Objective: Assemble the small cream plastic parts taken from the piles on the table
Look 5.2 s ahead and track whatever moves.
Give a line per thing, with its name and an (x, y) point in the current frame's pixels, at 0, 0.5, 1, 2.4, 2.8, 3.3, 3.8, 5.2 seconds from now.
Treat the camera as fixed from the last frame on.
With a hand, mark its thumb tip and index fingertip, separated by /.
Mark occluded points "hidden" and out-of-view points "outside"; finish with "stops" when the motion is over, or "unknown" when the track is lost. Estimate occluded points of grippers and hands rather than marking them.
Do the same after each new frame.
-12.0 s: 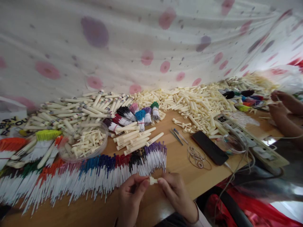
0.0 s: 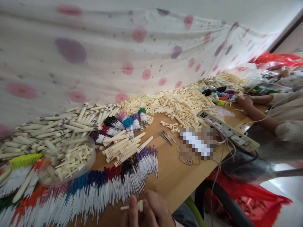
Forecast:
small cream plastic plunger: (134, 206) (132, 206) (135, 188) hidden hidden hidden hidden hidden
small cream plastic plunger: hidden hidden hidden hidden hidden (144, 153) (140, 186) (144, 189)
right hand: (144, 205)/(137, 209) (142, 200)/(136, 211) (146, 184)/(146, 197) (174, 112)/(175, 110) (170, 115)/(171, 111) (149, 147)/(150, 148) (147, 186)/(150, 185) (145, 190)/(145, 194)

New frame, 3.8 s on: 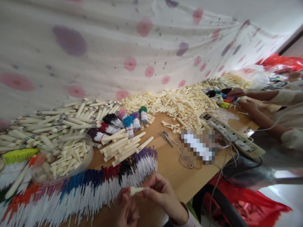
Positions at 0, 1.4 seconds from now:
right hand: (145, 190)/(148, 189) (143, 194)/(143, 197)

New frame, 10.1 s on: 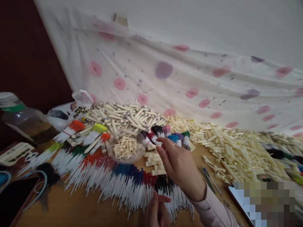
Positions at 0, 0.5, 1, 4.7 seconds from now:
left hand: (155, 193)/(169, 202) (165, 197)/(168, 211) (178, 205)/(172, 222) (184, 212)/(177, 215)

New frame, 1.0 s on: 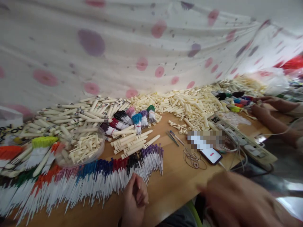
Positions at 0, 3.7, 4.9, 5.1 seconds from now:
left hand: (137, 174)/(138, 189) (145, 176)/(146, 180) (145, 185)/(148, 185) (145, 185)/(148, 185)
right hand: (210, 184)/(199, 180) (165, 126)/(166, 124) (155, 188)/(154, 188) (156, 187)/(158, 196)

